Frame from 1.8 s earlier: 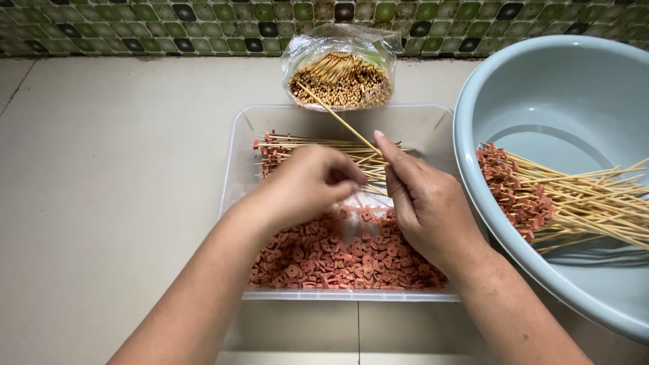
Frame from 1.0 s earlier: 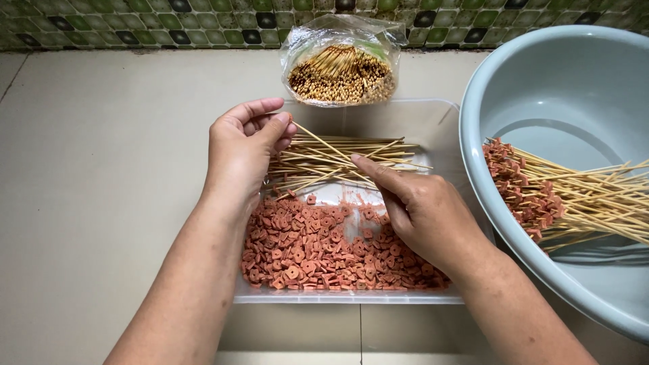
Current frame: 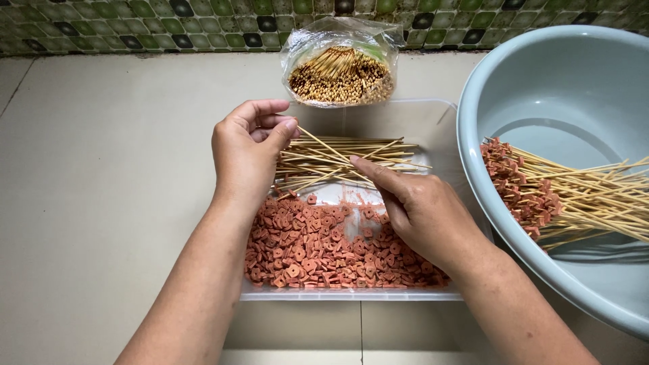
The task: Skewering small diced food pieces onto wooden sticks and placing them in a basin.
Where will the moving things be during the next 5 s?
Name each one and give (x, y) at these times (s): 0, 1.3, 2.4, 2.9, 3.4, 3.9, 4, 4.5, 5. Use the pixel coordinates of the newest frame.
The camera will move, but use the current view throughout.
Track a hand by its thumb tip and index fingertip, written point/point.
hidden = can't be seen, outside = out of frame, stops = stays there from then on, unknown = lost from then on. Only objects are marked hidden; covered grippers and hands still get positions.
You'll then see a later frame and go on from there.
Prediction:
wooden skewer: (345, 158) (355, 154) (357, 151) (353, 148) hidden hidden hidden hidden hidden
left hand: (294, 121)/(289, 106) (308, 121)/(312, 116) (304, 113)/(312, 112) (324, 138)/(328, 143) (311, 131)/(304, 126) (306, 82)/(317, 81) (307, 80)/(317, 77) (332, 57)/(328, 56) (418, 199)/(458, 154)
right hand: (384, 193)/(352, 159) (391, 179)/(380, 177) (394, 170)/(380, 167) (393, 170)/(377, 149) (382, 181)/(373, 147) (383, 182)/(372, 153) (383, 182)/(372, 153) (382, 182)/(371, 156) (426, 133)/(385, 140)

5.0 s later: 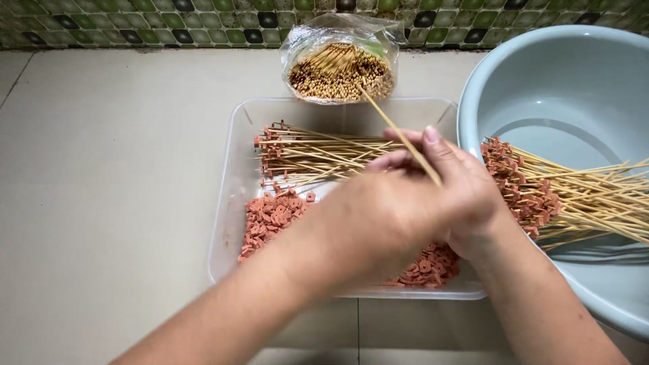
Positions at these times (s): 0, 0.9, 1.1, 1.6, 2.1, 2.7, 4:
wooden skewer: (404, 140) (358, 160) (358, 160) (358, 161) (357, 160) (358, 160) (364, 152)
left hand: (418, 196)/(459, 151) (390, 288)/(375, 273) (376, 281)/(371, 268) (364, 275)/(373, 244) (363, 262)/(380, 232) (371, 281)/(382, 235) (362, 227)/(382, 192)
right hand: (427, 131)/(385, 137) (381, 180)/(364, 172) (381, 179)/(364, 170) (381, 178)/(362, 169) (381, 178)/(362, 171) (380, 176)/(363, 173) (382, 170)/(366, 163)

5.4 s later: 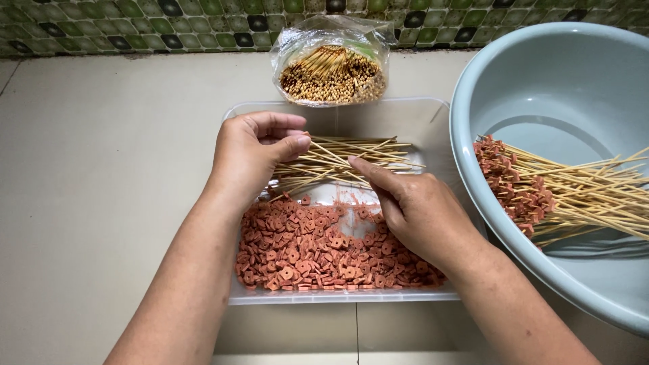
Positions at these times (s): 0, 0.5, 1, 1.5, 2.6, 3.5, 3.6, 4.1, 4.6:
wooden skewer: (354, 167) (359, 164) (351, 153) (340, 138) hidden hidden hidden hidden hidden
wooden skewer: hidden hidden hidden hidden hidden hidden (375, 102) (382, 131) (374, 150)
left hand: (308, 141)/(304, 123) (313, 145)/(317, 135) (316, 151)/(315, 147) (279, 136)/(292, 130) (306, 79)/(313, 80) (386, 88)/(412, 70) (411, 163)/(444, 148) (411, 272)/(416, 273) (381, 286)/(376, 268)
right hand: (380, 187)/(352, 160) (386, 186)/(357, 158) (388, 179)/(367, 171) (384, 192)/(375, 160) (377, 203)/(364, 173) (386, 175)/(368, 149) (391, 162)/(378, 158) (387, 168)/(365, 162) (384, 173)/(367, 165)

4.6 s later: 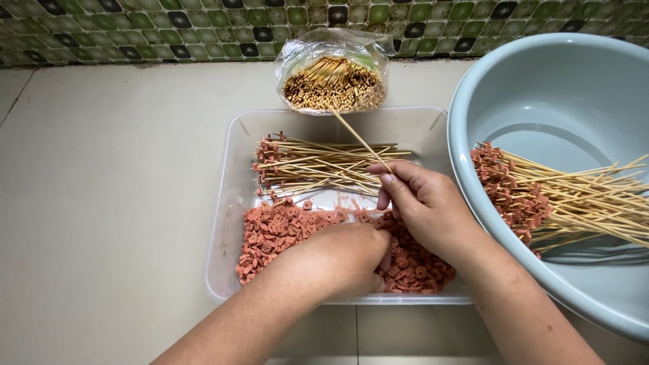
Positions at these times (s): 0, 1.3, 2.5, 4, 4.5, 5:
wooden skewer: (375, 155) (350, 171) (350, 170) (354, 167) (350, 161) (348, 147)
left hand: (380, 288)/(376, 270) (355, 279)/(377, 235) (298, 135)/(295, 122) (333, 154)/(315, 127) (310, 157)/(313, 149) (287, 150)/(313, 150)
right hand: (385, 178)/(368, 169) (379, 189)/(364, 187) (384, 196)/(354, 163) (382, 189)/(352, 158) (387, 194)/(371, 179) (383, 197)/(386, 163)

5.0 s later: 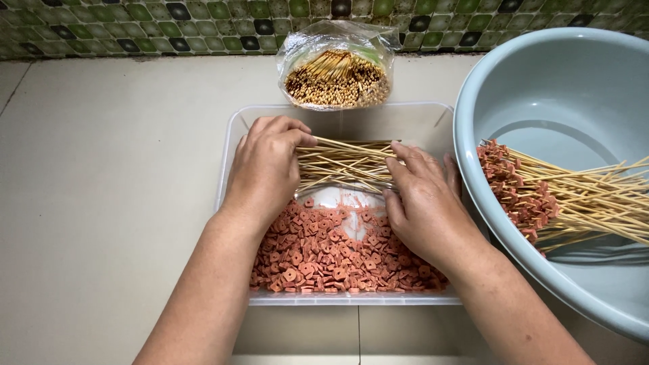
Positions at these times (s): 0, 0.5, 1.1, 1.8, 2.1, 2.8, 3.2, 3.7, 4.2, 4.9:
left hand: (288, 148)/(315, 147) (301, 167)/(312, 141) (333, 100)/(332, 80) (308, 87)/(314, 83) (295, 90)/(312, 85) (297, 81)/(311, 76) (324, 48)/(318, 51) (439, 93)/(421, 72) (429, 263)/(445, 256) (403, 275)/(399, 273)
right hand: (386, 196)/(389, 161) (386, 205)/(385, 165) (388, 203)/(380, 164) (386, 203)/(379, 172) (385, 203)/(379, 175) (384, 203)/(378, 175) (384, 203)/(378, 175) (388, 178)/(377, 149) (411, 148)/(386, 146) (401, 164)/(385, 161)

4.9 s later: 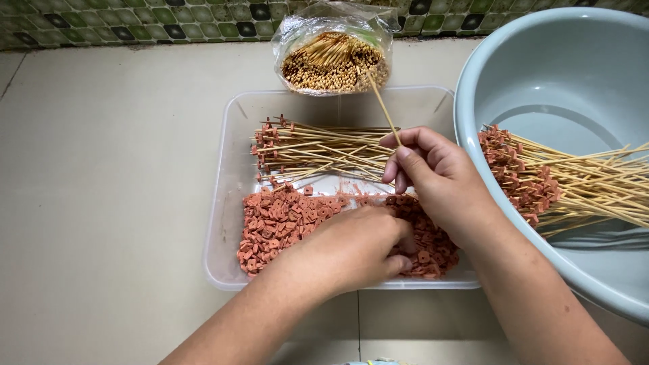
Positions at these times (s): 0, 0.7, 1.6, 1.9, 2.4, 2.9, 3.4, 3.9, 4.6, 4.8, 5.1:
wooden skewer: (393, 132) (389, 140) stops
left hand: (401, 261)/(397, 259) (395, 269)/(382, 262) (394, 270)/(389, 262) (383, 263)/(390, 244) (378, 251)/(388, 226) (370, 238)/(370, 237) (408, 271)/(388, 238) (400, 267)/(382, 249) (389, 251)/(392, 242) (387, 255)/(394, 235) (389, 258)/(396, 234)

